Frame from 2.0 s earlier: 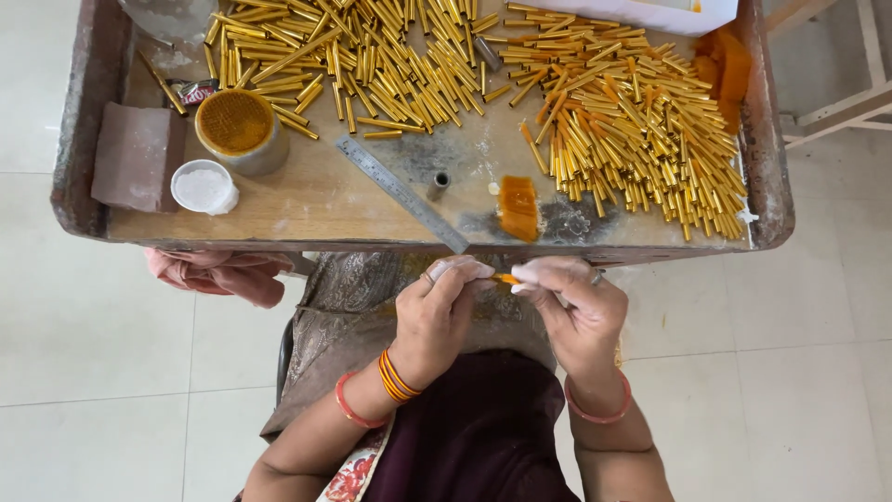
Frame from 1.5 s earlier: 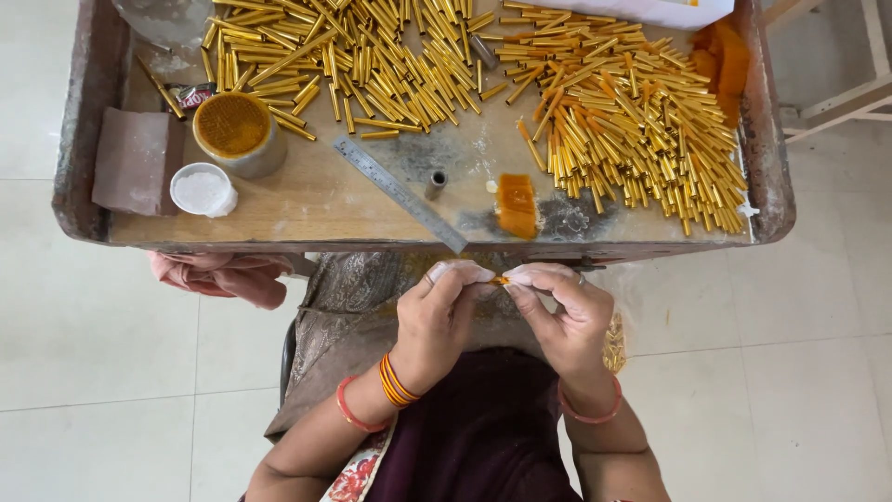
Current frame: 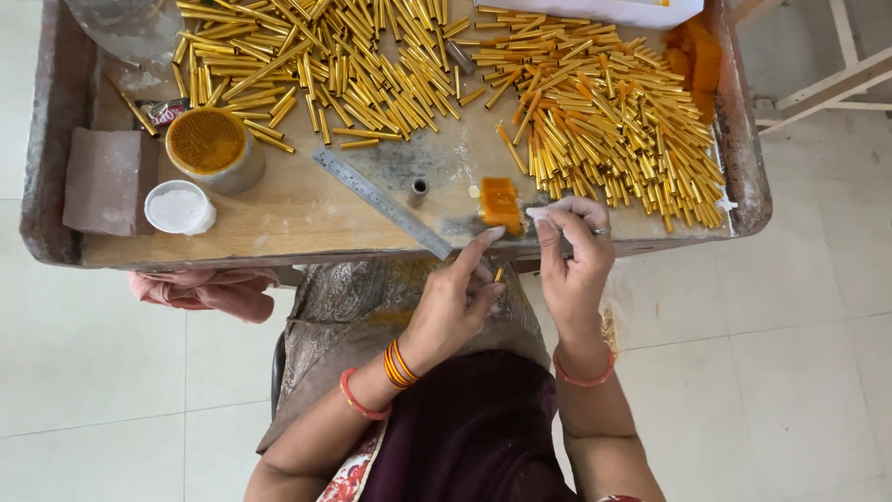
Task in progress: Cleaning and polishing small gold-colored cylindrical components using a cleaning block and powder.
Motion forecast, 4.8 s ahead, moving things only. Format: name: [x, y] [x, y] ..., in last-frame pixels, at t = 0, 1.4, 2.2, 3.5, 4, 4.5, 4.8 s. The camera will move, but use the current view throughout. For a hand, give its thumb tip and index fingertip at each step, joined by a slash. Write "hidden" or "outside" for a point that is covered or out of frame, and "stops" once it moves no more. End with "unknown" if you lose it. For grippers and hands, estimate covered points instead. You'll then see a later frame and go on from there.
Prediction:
gold tube with orange bristle tip: [498, 276] hidden [547, 291] [476, 290] [489, 303] [488, 307] [471, 318]
left hand: [498, 290]/[496, 228] [484, 224]/[502, 181] [480, 280]/[508, 296] [477, 303]/[486, 294] [489, 317]/[493, 302] [486, 320]/[495, 297] [472, 318]/[482, 305]
right hand: [538, 219]/[543, 210] [577, 220]/[586, 212] [563, 279]/[567, 277] [496, 302]/[505, 294] [497, 293]/[498, 291] [500, 296]/[499, 296] [518, 252]/[524, 252]

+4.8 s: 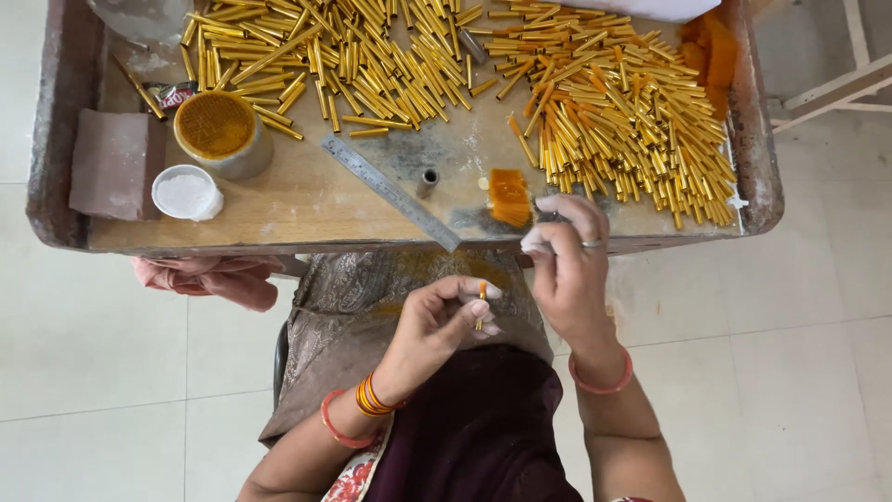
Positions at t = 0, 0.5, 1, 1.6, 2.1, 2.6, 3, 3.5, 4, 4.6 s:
gold tube with orange bristle tip: [481, 305] [487, 283] [492, 268] [500, 249] [460, 175] hidden hidden hidden hidden [511, 280]
short hollow steel cylinder: [428, 181] [428, 181] [428, 181] [428, 181] [428, 181] [469, 197] [478, 200] [481, 204] [468, 211] [462, 203]
plain gold tube: [368, 134] [368, 134] [368, 134] [368, 134] [368, 134] [403, 149] [434, 162] [417, 178] stops
left hand: [482, 305]/[492, 292] [469, 284]/[474, 272] [459, 284]/[465, 281] [481, 282]/[480, 276] [460, 306]/[457, 290] [366, 139]/[367, 128] [423, 170]/[427, 150] [456, 267]/[459, 261] [480, 303]/[517, 317] [481, 298]/[481, 267]
right hand: [533, 239]/[539, 239] [499, 295]/[502, 273] [484, 214]/[492, 205] [515, 240]/[515, 233] [467, 180]/[489, 171] [456, 209]/[472, 184] [465, 209]/[480, 187] [464, 218]/[483, 193] [470, 216]/[480, 185] [534, 280]/[533, 268]

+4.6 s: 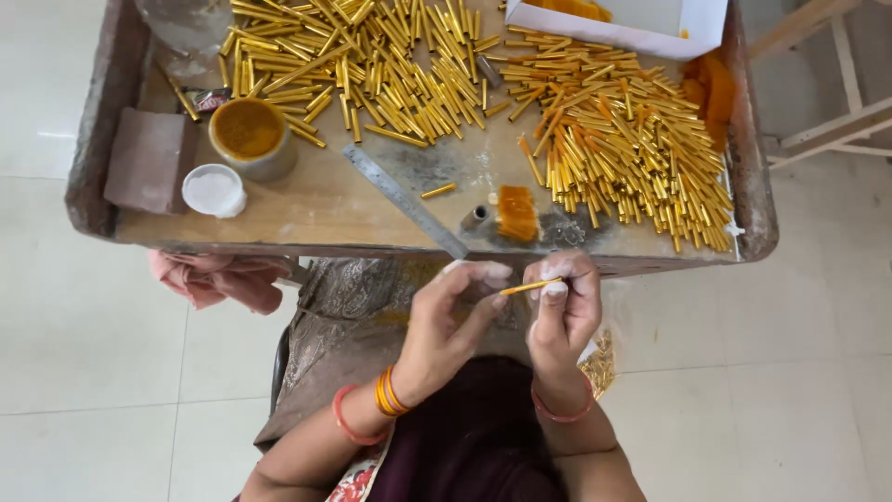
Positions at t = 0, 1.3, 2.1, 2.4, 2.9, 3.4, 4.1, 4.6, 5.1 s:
gold tube with orange bristle tip: [531, 286] [491, 304] [482, 278] [487, 261] [478, 249] [479, 250] [493, 287] [507, 302] hidden
left hand: [502, 301]/[502, 273] [476, 298]/[474, 286] [424, 268]/[429, 250] [454, 264]/[440, 224] [450, 257]/[433, 218] [453, 257]/[434, 218] [471, 280]/[470, 268] [464, 273]/[475, 262] [419, 151]/[421, 142]
right hand: [554, 286]/[552, 276] [490, 317]/[491, 294] [494, 290]/[486, 276] [494, 275]/[495, 255] [487, 266]/[488, 247] [486, 265]/[487, 249] [495, 301]/[497, 283] [520, 318]/[512, 302] [646, 147]/[666, 126]

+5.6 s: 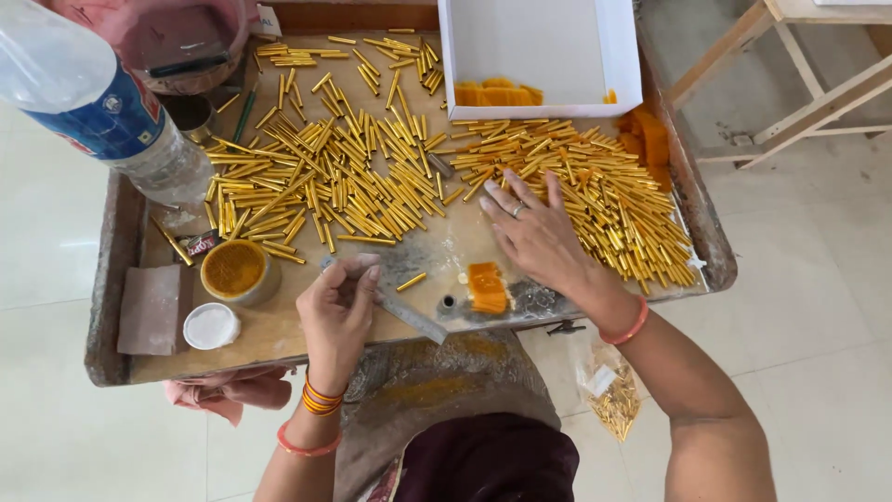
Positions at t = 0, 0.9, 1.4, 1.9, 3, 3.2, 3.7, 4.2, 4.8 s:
dark grey metal sleeve: [440, 165] [440, 165] [440, 165] [440, 165] [440, 165] [440, 165] [440, 165] [386, 194] [643, 313]
shallow white cardboard box: [538, 49] [538, 49] [538, 49] [538, 49] [538, 49] [530, 24] [548, 121] stops
wooden drawer with dark handle: [564, 329] [564, 329] [564, 329] [564, 329] [564, 329] [564, 329] [564, 329] [564, 329] [549, 314]
left hand: [374, 271]/[373, 262] [410, 217]/[409, 211] [446, 195]/[445, 150] [402, 177]/[399, 154] [418, 155]/[412, 134] [391, 171]/[388, 150] [368, 227]/[368, 213] [402, 284]/[402, 271] [554, 345]/[566, 305]
right hand: [493, 228]/[483, 201] [482, 226]/[481, 212] [490, 219]/[490, 206] [459, 180]/[454, 169] [546, 137]/[552, 132] [552, 84]/[553, 77] [415, 183]/[397, 172] [398, 193]/[383, 177] [641, 326]/[650, 296]

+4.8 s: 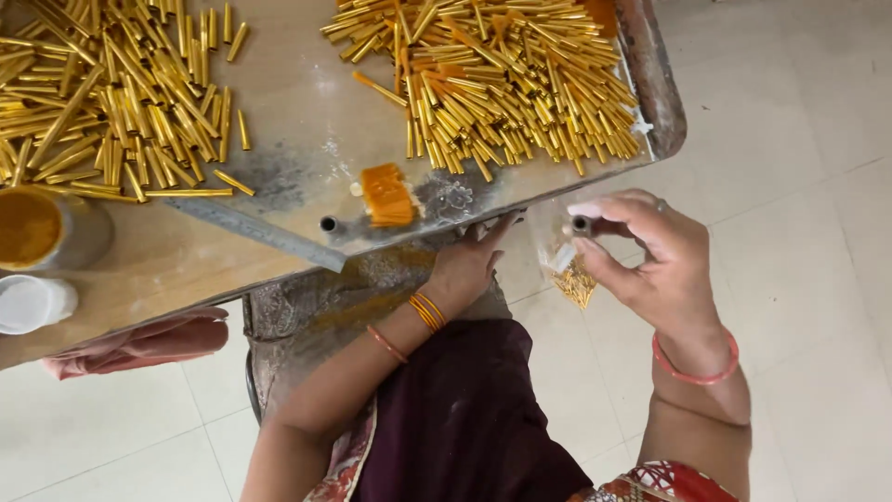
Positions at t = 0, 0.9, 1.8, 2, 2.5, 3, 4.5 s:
wooden drawer with dark handle: [491, 224] [508, 263] [492, 219] hidden hidden hidden hidden
left hand: [499, 257]/[509, 212] [497, 290]/[524, 268] outside outside outside outside outside
right hand: [576, 246]/[586, 209] [550, 266]/[549, 248] outside outside outside outside outside

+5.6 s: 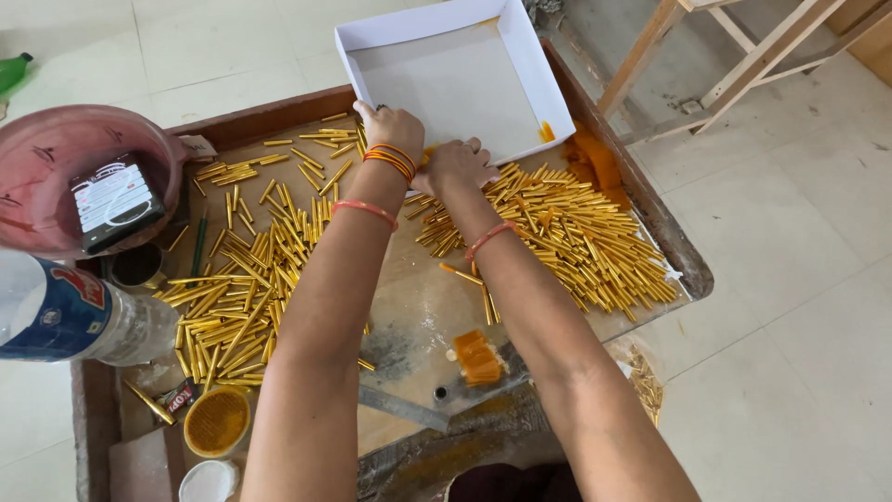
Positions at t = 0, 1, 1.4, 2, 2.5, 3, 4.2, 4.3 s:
shallow white cardboard box: [453, 86] [449, 91] [443, 93] stops
left hand: [405, 137]/[404, 141] [404, 150]/[401, 151] [428, 95]/[420, 126] [450, 127]/[458, 107] [458, 111]/[444, 143] [446, 107]/[446, 141] [446, 110]/[434, 143] [448, 104]/[436, 139]
right hand: [408, 185]/[461, 154] [408, 192]/[458, 153] [400, 193]/[453, 156] [402, 196]/[431, 160] [400, 197]/[431, 159] [397, 188]/[431, 148] stops

